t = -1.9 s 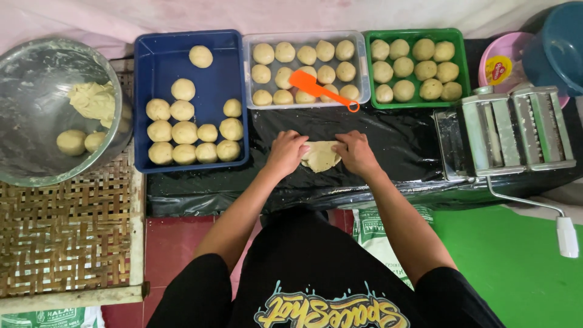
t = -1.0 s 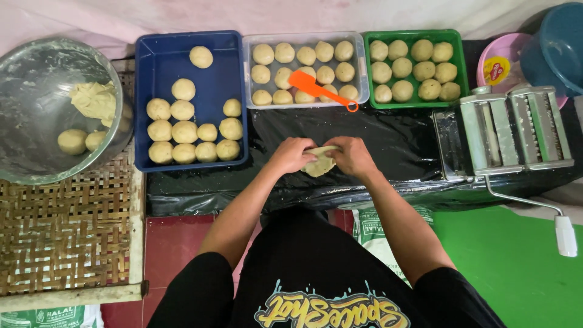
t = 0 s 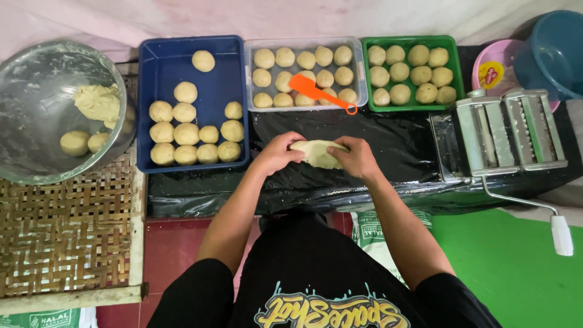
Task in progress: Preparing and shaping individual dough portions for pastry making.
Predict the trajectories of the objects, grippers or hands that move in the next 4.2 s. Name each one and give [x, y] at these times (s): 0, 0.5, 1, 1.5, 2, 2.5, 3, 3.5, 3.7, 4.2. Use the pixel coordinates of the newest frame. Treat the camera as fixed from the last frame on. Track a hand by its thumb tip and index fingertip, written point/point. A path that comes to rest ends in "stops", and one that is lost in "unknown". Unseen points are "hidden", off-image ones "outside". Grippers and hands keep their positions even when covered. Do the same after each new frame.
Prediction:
left hand: [306, 155]/[305, 139] [315, 155]/[317, 132] [325, 148]/[322, 131] [321, 153]/[318, 143] [315, 143]/[315, 137] [313, 142]/[318, 133] [319, 152]/[314, 138] [326, 157]/[319, 142] [324, 158]/[318, 143] [323, 166]/[318, 135]
right hand: [331, 152]/[330, 147] [323, 153]/[323, 151] [319, 149]/[322, 143] [326, 142]/[330, 137] [326, 148]/[326, 133] [334, 147]/[327, 135] [321, 153]/[322, 138] [325, 152]/[327, 140] [325, 156]/[327, 136] [336, 140]/[336, 139]

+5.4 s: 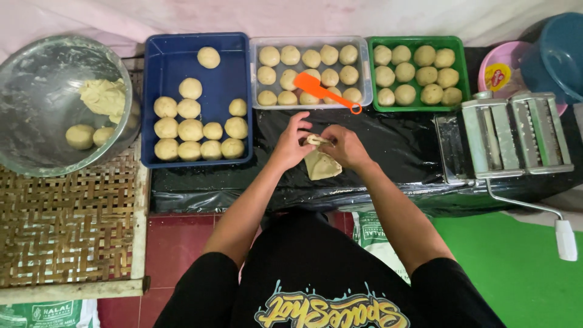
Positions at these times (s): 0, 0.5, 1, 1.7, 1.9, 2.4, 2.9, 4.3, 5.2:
left hand: [313, 148]/[307, 113] [314, 157]/[319, 139] [311, 158]/[313, 139] [322, 170]/[321, 137] [321, 171]/[323, 134] [321, 168]/[317, 140] [324, 153]/[317, 140] [322, 158]/[318, 144] [321, 149]/[318, 140]
right hand: [321, 149]/[322, 137] [329, 151]/[324, 146] [322, 147]/[320, 138] [318, 151]/[320, 148] [321, 156]/[321, 156] [321, 157]/[319, 148] [323, 149]/[329, 125] [332, 152]/[334, 137] [330, 150]/[328, 140]

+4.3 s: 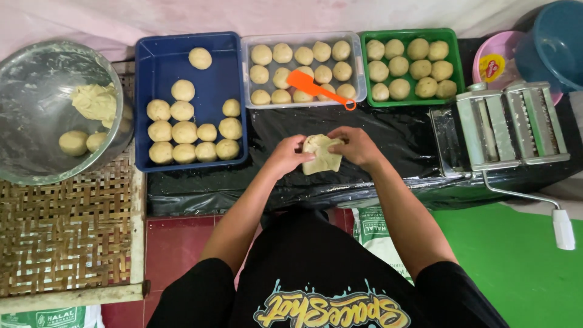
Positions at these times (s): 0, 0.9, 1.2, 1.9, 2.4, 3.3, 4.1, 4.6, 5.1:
right hand: [328, 150]/[329, 135] [325, 149]/[324, 139] [327, 148]/[322, 140] [333, 149]/[333, 137] [330, 159]/[331, 150] [321, 157]/[321, 142] [323, 158]/[327, 136] [331, 147]/[331, 139] [319, 158]/[322, 143]

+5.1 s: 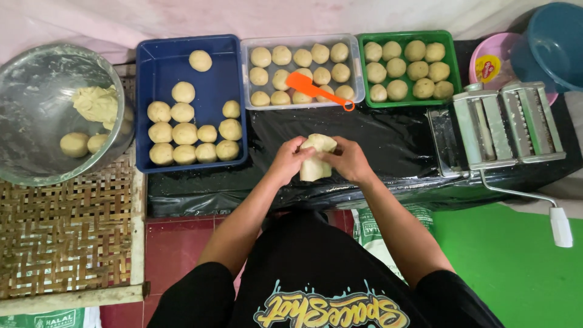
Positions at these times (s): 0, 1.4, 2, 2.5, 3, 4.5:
flattened piece of dough: [316, 158] [319, 156] [317, 155] [321, 150] [329, 147] [395, 167]
left hand: [314, 148]/[311, 145] [318, 158]/[312, 129] [321, 155]/[313, 145] [317, 143]/[315, 137] [328, 139]/[326, 132] [392, 175]/[386, 162]
right hand: [319, 159]/[321, 144] [324, 155]/[325, 144] [325, 155]/[325, 140] [331, 144]/[335, 133] [327, 149]/[335, 140] [391, 174]/[401, 163]

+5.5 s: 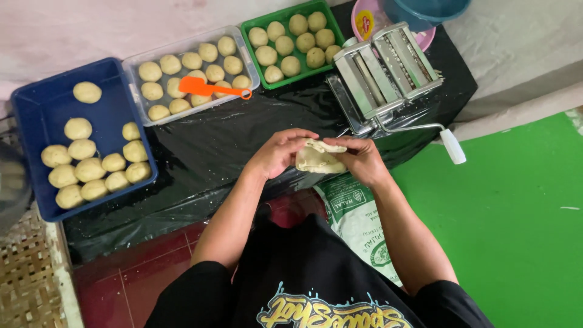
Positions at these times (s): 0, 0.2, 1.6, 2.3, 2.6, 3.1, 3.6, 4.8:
flattened piece of dough: [320, 157] [318, 156] [299, 134] [305, 127] [309, 116] [311, 122] [304, 136] [304, 145]
left hand: [306, 143]/[314, 136] [312, 138]/[315, 136] [292, 143]/[299, 110] [302, 136]/[302, 109] [314, 147]/[308, 120] [313, 147]/[309, 125] [308, 136]/[301, 132] [307, 146]/[312, 129]
right hand: [327, 156]/[324, 140] [332, 150]/[323, 141] [297, 142]/[305, 135] [310, 134]/[314, 124] [304, 138]/[317, 116] [308, 143]/[320, 123] [310, 139]/[311, 135] [312, 139]/[315, 137]

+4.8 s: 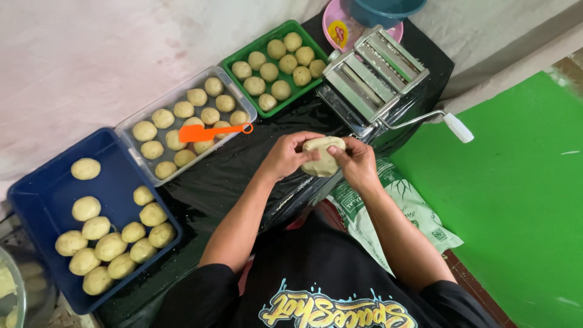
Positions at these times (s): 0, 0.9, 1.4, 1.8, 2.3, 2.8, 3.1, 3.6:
flattened piece of dough: [322, 156] [314, 148] [294, 151] [282, 154] [295, 151] [315, 154] [322, 163] [322, 158]
left hand: [325, 156]/[324, 139] [316, 154]/[313, 138] [286, 162]/[279, 147] [271, 162]/[265, 148] [279, 144]/[278, 141] [307, 147]/[305, 144] [319, 160]/[315, 141] [319, 155]/[314, 150]
right hand: [327, 148]/[330, 146] [315, 144]/[327, 129] [307, 142]/[311, 139] [290, 147]/[293, 142] [301, 149]/[305, 140] [325, 148]/[326, 143] [332, 144]/[330, 142] [326, 159]/[330, 149]

